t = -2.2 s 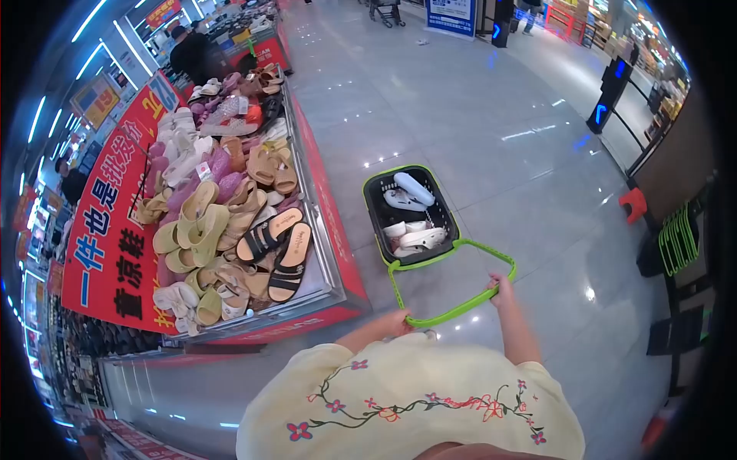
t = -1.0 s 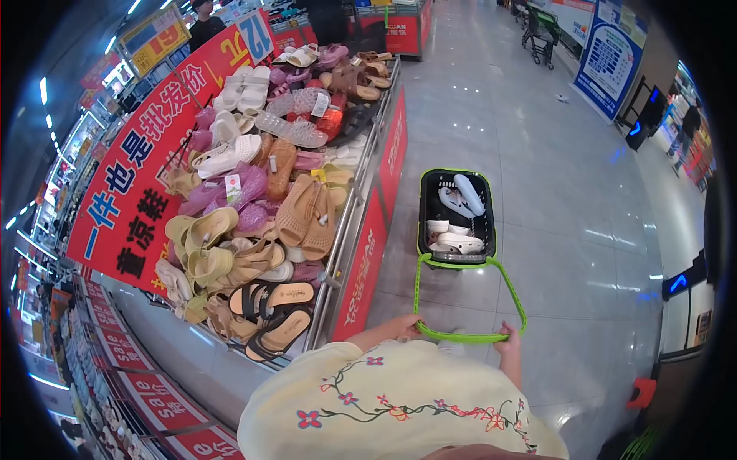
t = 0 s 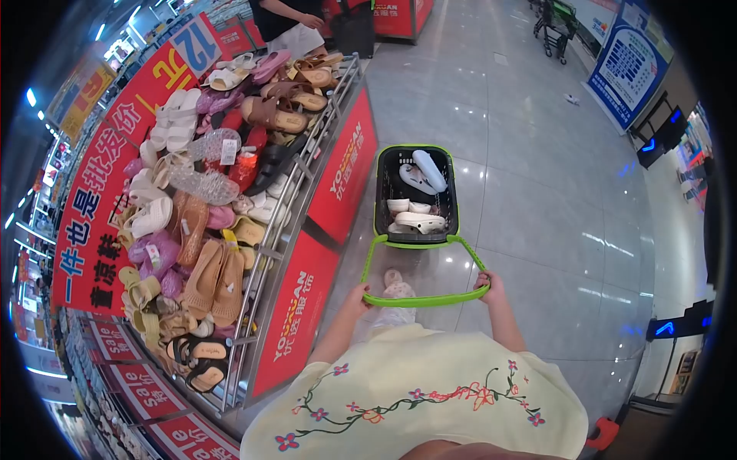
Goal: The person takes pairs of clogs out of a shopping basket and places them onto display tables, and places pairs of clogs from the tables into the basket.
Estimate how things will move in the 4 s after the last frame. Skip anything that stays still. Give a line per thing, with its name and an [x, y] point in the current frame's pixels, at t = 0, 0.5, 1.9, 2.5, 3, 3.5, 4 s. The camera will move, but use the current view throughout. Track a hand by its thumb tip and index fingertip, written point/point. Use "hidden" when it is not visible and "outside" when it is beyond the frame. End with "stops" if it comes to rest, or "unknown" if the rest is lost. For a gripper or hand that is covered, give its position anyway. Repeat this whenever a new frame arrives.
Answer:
black shopping basket with green rim and handle: [416, 195] [413, 147] [416, 67] [387, 49] [368, 29] [353, 21] [325, 30]
pair of light blue clogs with charms: [423, 174] [417, 127] [410, 55] [380, 40] [360, 24] [344, 17] [316, 28]
pair of white clogs with pink and brown charms: [418, 223] [416, 170] [428, 77] [400, 55] [382, 34] [366, 23] [339, 31]
left hand: [368, 284]/[368, 287] [374, 222]/[371, 226] [437, 112]/[439, 113] [412, 83]/[412, 84] [397, 53]/[398, 52] [388, 38]/[390, 37] [367, 35]/[370, 36]
right hand: [483, 270]/[484, 273] [485, 211]/[484, 212] [480, 68]/[481, 68] [440, 37]/[441, 37] [408, 19]/[409, 18] [389, 10]/[389, 9] [377, 10]/[378, 9]

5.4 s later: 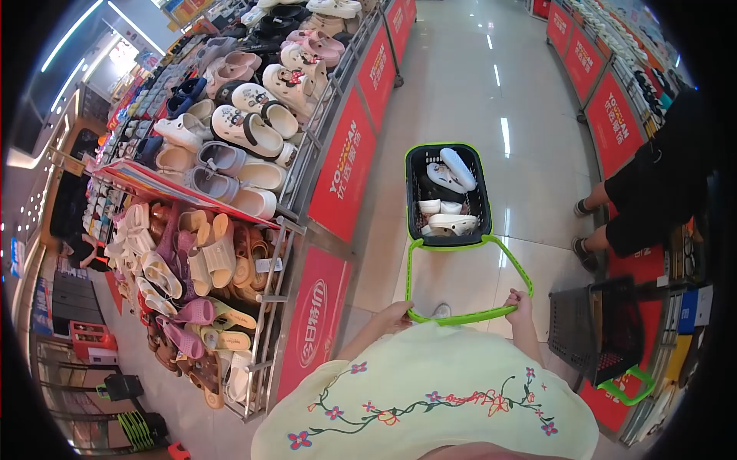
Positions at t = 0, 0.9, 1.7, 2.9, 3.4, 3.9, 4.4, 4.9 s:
black shopping basket with green rim and handle: [447, 195] [434, 136] [426, 105] [425, 83] [430, 106] [412, 131] stops
pair of light blue clogs with charms: [451, 171] [438, 120] [432, 91] [431, 77] [431, 77] [431, 77] [430, 76] [429, 53]
pair of white clogs with pink and brown charms: [451, 224] [442, 162] [428, 127] [424, 104] stops
left hand: [413, 305]/[415, 312] [406, 197]/[408, 205] [367, 103]/[368, 104] [378, 34]/[384, 33] [409, 71]/[412, 70] [441, 90]/[443, 95] [448, 81]/[449, 86] [428, 59]/[428, 69]
right hand: [515, 292]/[513, 289] [495, 170]/[495, 171] [463, 110]/[461, 114] [451, 47]/[451, 49] [448, 58]/[454, 61] [448, 70]/[452, 71] [430, 71]/[439, 65] [434, 36]/[433, 45]

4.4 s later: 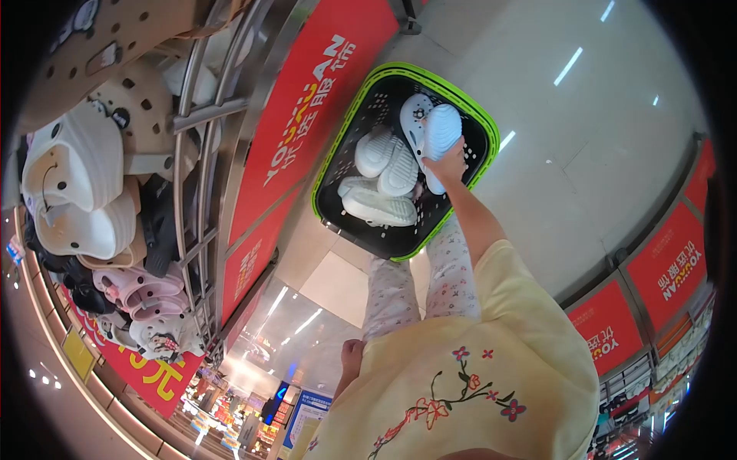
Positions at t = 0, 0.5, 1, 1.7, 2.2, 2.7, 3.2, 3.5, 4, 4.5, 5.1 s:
pair of light blue clogs with charms: [432, 135] [408, 220] [355, 337] [503, 391] [656, 269] hidden hidden hidden hidden hidden hidden
left hand: [358, 343]/[359, 342] [352, 310]/[354, 295] [329, 390]/[329, 363] [442, 451]/[452, 420] [603, 378]/[620, 333] unknown
right hand: [424, 160]/[464, 139] [447, 237]/[432, 222] [417, 391]/[377, 357] [593, 432]/[561, 432] [676, 351]/[676, 303] unknown

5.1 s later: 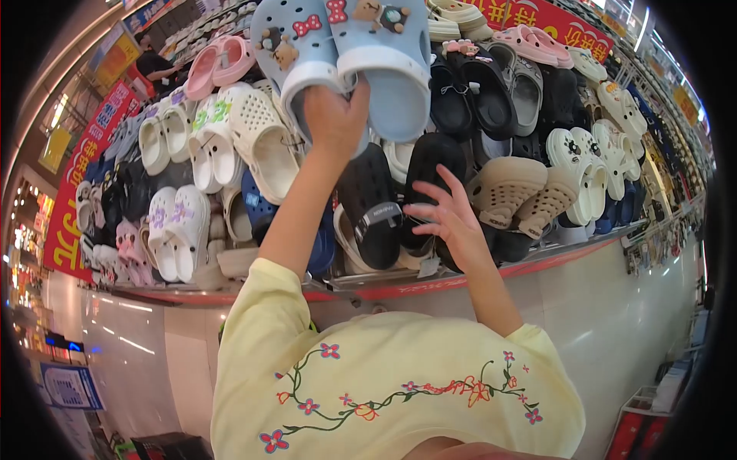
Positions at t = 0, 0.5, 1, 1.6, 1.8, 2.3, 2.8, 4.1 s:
pair of light blue clogs with charms: [346, 63] [365, 74] [367, 82] [367, 95] stops
left hand: [365, 78]/[347, 64] [381, 86]/[358, 79] [381, 98]/[358, 90] [362, 128]/[345, 109] [318, 188]/[314, 175] [334, 347]/[330, 345] [291, 383]/[287, 378] [290, 446]/[301, 442]
right hand: [442, 206]/[441, 169] [459, 209]/[452, 191] [452, 211]/[446, 194] [436, 223]/[427, 214] [426, 228]/[414, 223] [370, 308]/[365, 314] [304, 376]/[300, 373] [240, 347]/[226, 344]

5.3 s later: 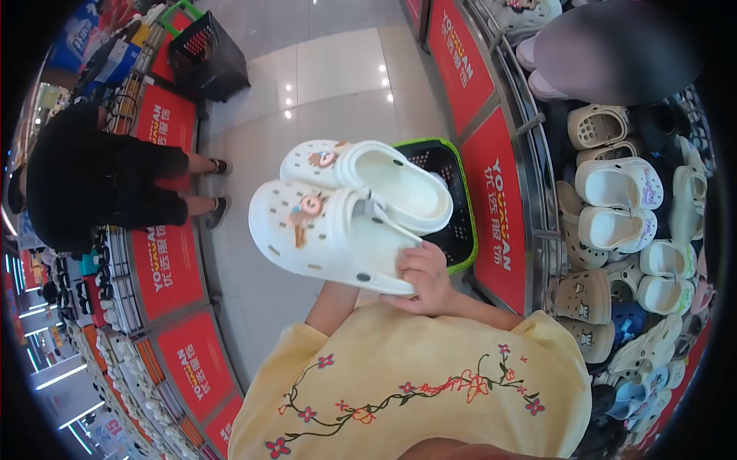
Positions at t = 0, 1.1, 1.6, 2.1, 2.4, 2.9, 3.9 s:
pair of white clogs with pink and brown charms: [349, 215] [243, 189] [240, 81] [274, 24] outside outside outside
right hand: [387, 297]/[403, 278] [259, 228]/[266, 204] [252, 97]/[261, 78] [279, 25]/[289, 15] outside outside outside

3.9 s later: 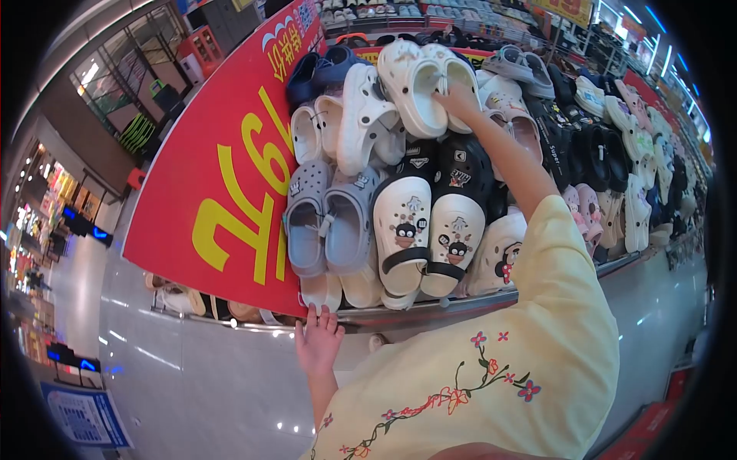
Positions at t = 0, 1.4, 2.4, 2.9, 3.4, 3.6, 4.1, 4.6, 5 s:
pair of white clogs with dark cartoon mouse faces: [346, 122] [332, 114] [337, 114] [337, 117] stops
left hand: [297, 322]/[313, 306] [285, 145]/[282, 140] [374, 124]/[345, 115] [354, 111]/[344, 111] [353, 123]/[335, 118] [356, 141]/[335, 127] [358, 245]/[356, 227] [533, 325]/[536, 321] [588, 383]/[591, 378]
right hand: [433, 95]/[447, 97] [429, 98]/[443, 100] [429, 112]/[437, 99] [429, 111]/[437, 104] [412, 119]/[417, 113] [413, 121]/[418, 113] [434, 203]/[431, 184] [540, 380]/[539, 378] [572, 402]/[571, 400]

